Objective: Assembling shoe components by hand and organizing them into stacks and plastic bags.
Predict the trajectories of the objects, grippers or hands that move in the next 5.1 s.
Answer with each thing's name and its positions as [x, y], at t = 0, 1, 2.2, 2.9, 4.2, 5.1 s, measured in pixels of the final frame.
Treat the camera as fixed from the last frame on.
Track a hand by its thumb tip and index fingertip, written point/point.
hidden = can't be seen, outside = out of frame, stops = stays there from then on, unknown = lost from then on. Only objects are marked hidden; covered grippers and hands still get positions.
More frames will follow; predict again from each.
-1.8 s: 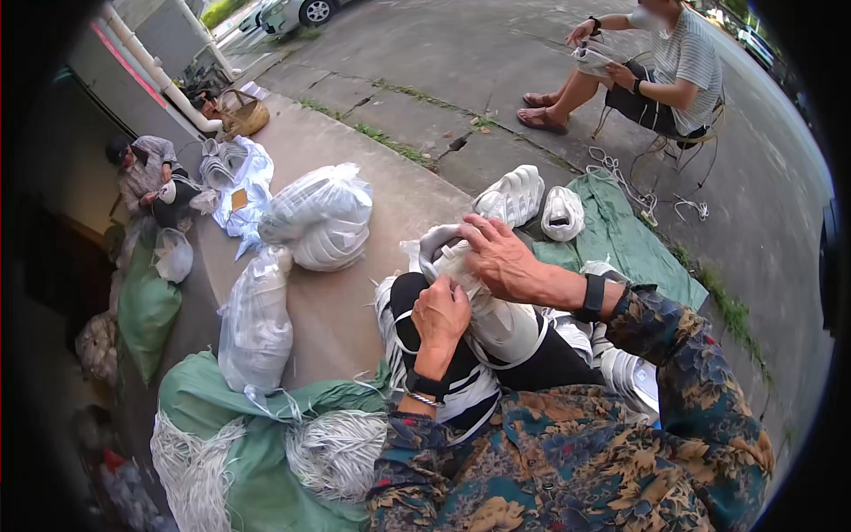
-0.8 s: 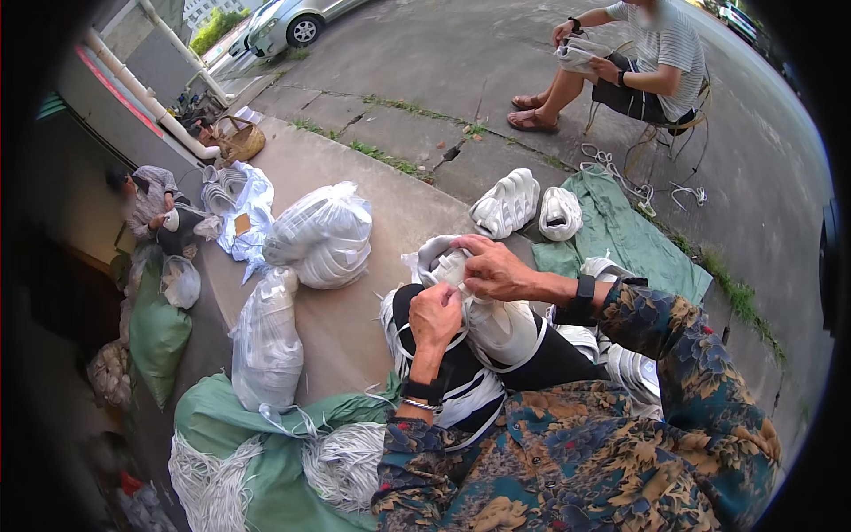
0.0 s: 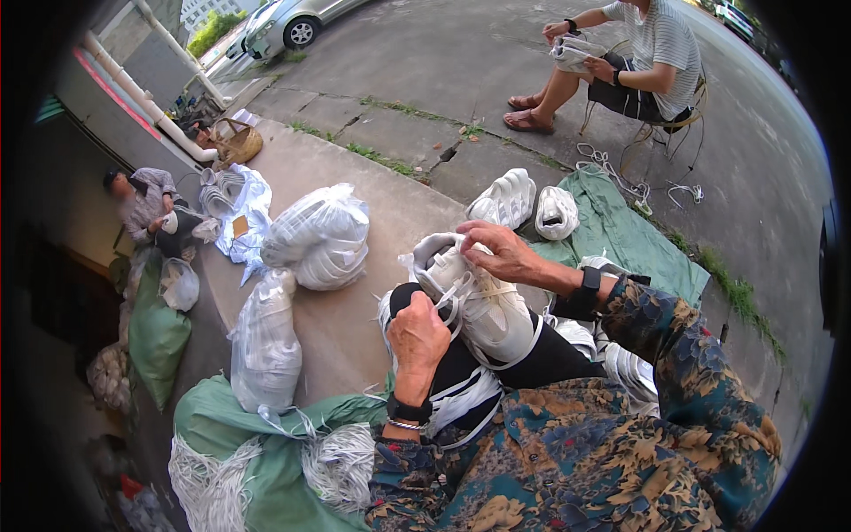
white shoelace: [452, 290] [458, 300] [458, 288] [460, 294] [464, 296] [469, 297]
left hand: [432, 307]/[427, 309] [468, 341]/[474, 333] [451, 293]/[445, 291] [437, 300]/[437, 299] [454, 289]/[449, 289] [459, 285]/[456, 284]
right hand: [469, 261]/[468, 256] [414, 367]/[403, 358] [460, 270]/[453, 265] [465, 275]/[453, 266] [472, 278]/[473, 269] [475, 279]/[473, 260]

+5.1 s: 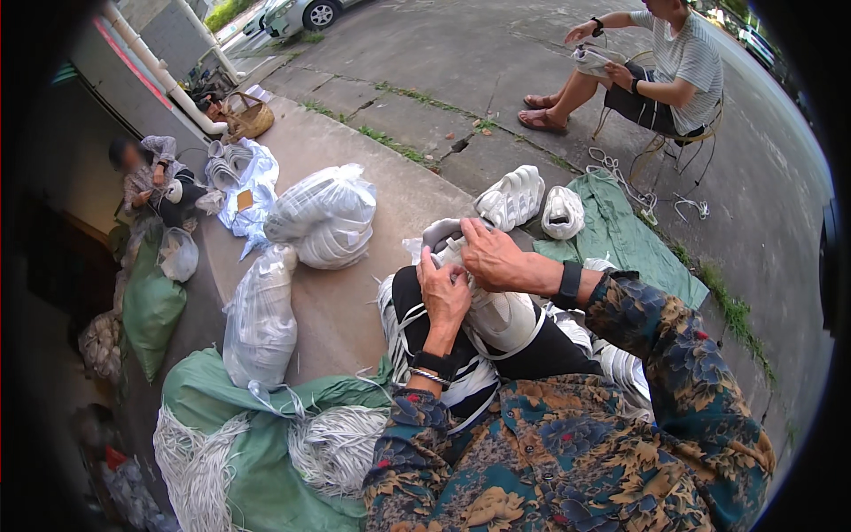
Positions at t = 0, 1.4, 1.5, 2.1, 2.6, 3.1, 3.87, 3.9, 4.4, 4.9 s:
white sneaker upper: [487, 301] [484, 293] [481, 290] [476, 287] [476, 287] [481, 298] [480, 295] [480, 295] [475, 283] [483, 290]
white shoelace: [471, 285] [463, 286] [458, 289] [458, 276] [466, 269] [456, 274] [459, 278] [459, 277] [465, 266] [471, 270]
left hand: [461, 272]/[459, 271] [441, 275]/[439, 270] [424, 283]/[423, 278] [408, 319]/[404, 320] [376, 330]/[367, 318] [446, 289]/[441, 277] [450, 294]/[446, 292] [449, 292]/[446, 291] [452, 294]/[445, 297] [454, 276]/[447, 269]
right hand: [478, 267]/[477, 249] [479, 261]/[474, 249] [484, 248]/[478, 236] [545, 174]/[544, 171] [616, 159]/[612, 163] [481, 274]/[475, 267] [481, 269]/[480, 263] [481, 269]/[480, 263] [500, 239]/[502, 231] [490, 266]/[481, 253]

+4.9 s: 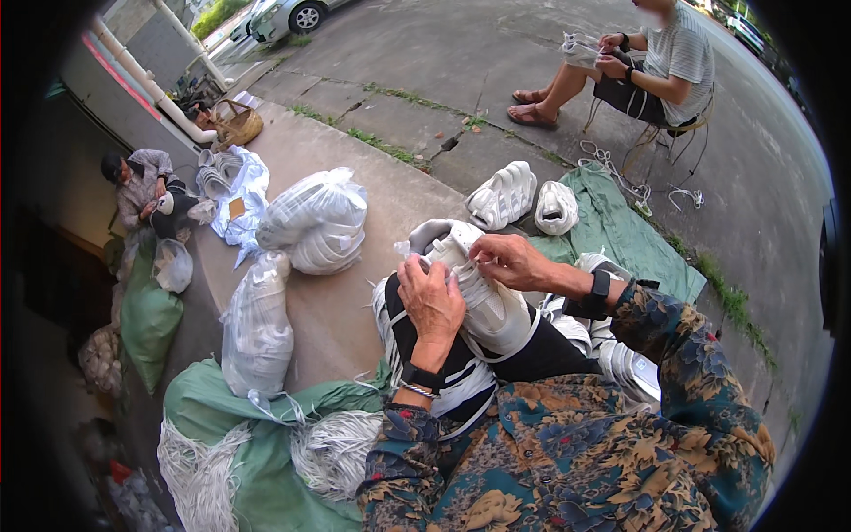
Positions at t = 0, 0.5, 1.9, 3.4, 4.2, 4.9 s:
white shoelace: [465, 273] [455, 278] [459, 286] [457, 279] [462, 270] [447, 281]
left hand: [448, 280]/[442, 273] [443, 279]/[436, 274] [444, 278]/[437, 278] [444, 286]/[439, 277] [313, 363]/[318, 362] [303, 442]/[305, 439]
right hand: [485, 268]/[475, 255] [474, 272]/[467, 262] [466, 269]/[467, 263] [471, 268]/[468, 258] [663, 184]/[662, 185] [482, 257]/[481, 258]

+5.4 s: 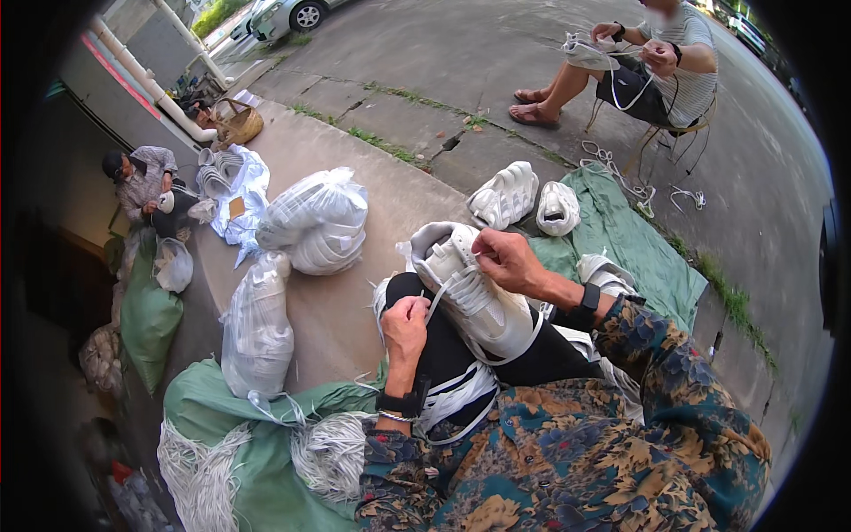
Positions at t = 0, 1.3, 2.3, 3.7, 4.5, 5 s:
white sneaker upper: [473, 290] [483, 307] [469, 280] [483, 294] [481, 291] [477, 288]
white shoelace: [457, 279] [445, 305] [455, 287] [438, 279] [448, 277] [460, 265]
left hand: [419, 300]/[424, 302] [431, 294]/[430, 282] [538, 314]/[532, 314] [379, 311]/[380, 311] [317, 353]/[325, 357] [422, 300]/[416, 302]
right hand: [485, 257]/[482, 250] [448, 287]/[446, 284] [482, 256]/[448, 246] [453, 233]/[452, 247] [461, 206]/[460, 225] [538, 148]/[528, 157]

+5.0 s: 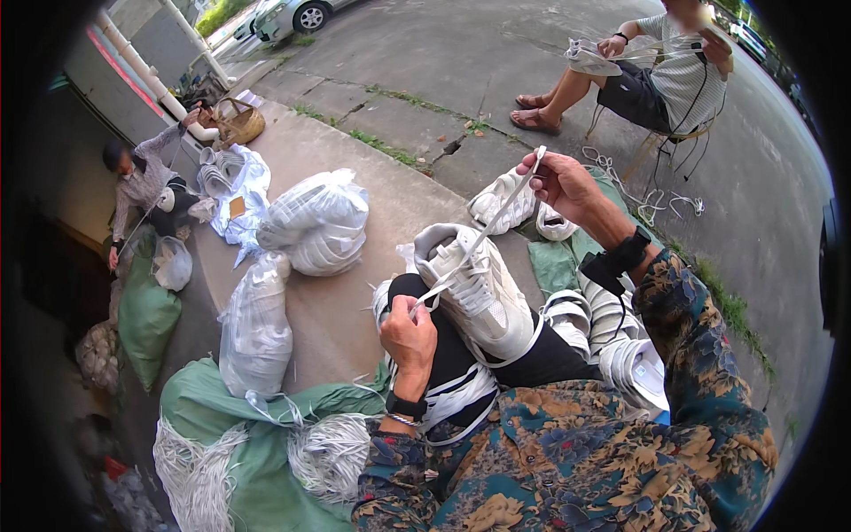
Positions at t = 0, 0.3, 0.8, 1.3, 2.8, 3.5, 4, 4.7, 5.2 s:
white shoelace: [460, 267] [472, 256] [475, 257] [457, 273] [468, 271] [466, 277] [461, 276] [461, 285] [436, 293]
left hand: [421, 302]/[416, 304] [436, 296]/[430, 300] [430, 303]/[429, 298] [412, 305]/[415, 308] [429, 288]/[435, 289] [432, 285]/[429, 290] [425, 288]/[427, 264] [433, 282]/[429, 281] [500, 287]/[493, 286]
right hand: [538, 152]/[527, 161] [611, 98]/[598, 101] [620, 104]/[606, 105] [493, 272]/[487, 260] [657, 161]/[654, 156] [583, 203]/[577, 200] [481, 250]/[477, 249] [475, 258]/[457, 251] [482, 259]/[472, 250]

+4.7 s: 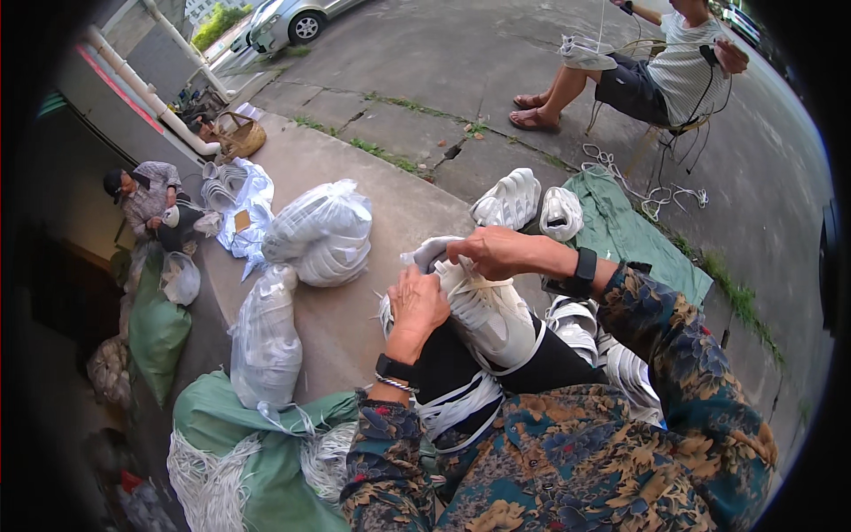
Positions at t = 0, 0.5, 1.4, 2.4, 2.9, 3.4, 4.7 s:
white shoelace: [464, 293] [439, 302] [445, 280] [447, 282] [465, 272] [465, 279] [444, 297]
left hand: [436, 290]/[433, 289] [502, 295]/[495, 294] [391, 315]/[390, 315] [353, 324]/[351, 320] [428, 283]/[432, 286] [432, 289]/[438, 297] [419, 292]/[412, 281]
right hand: [477, 266]/[459, 259] [484, 266]/[474, 258] [435, 322]/[431, 313] [480, 194]/[470, 207] [562, 162]/[555, 170] [555, 172]/[552, 175] [432, 284]/[431, 285]

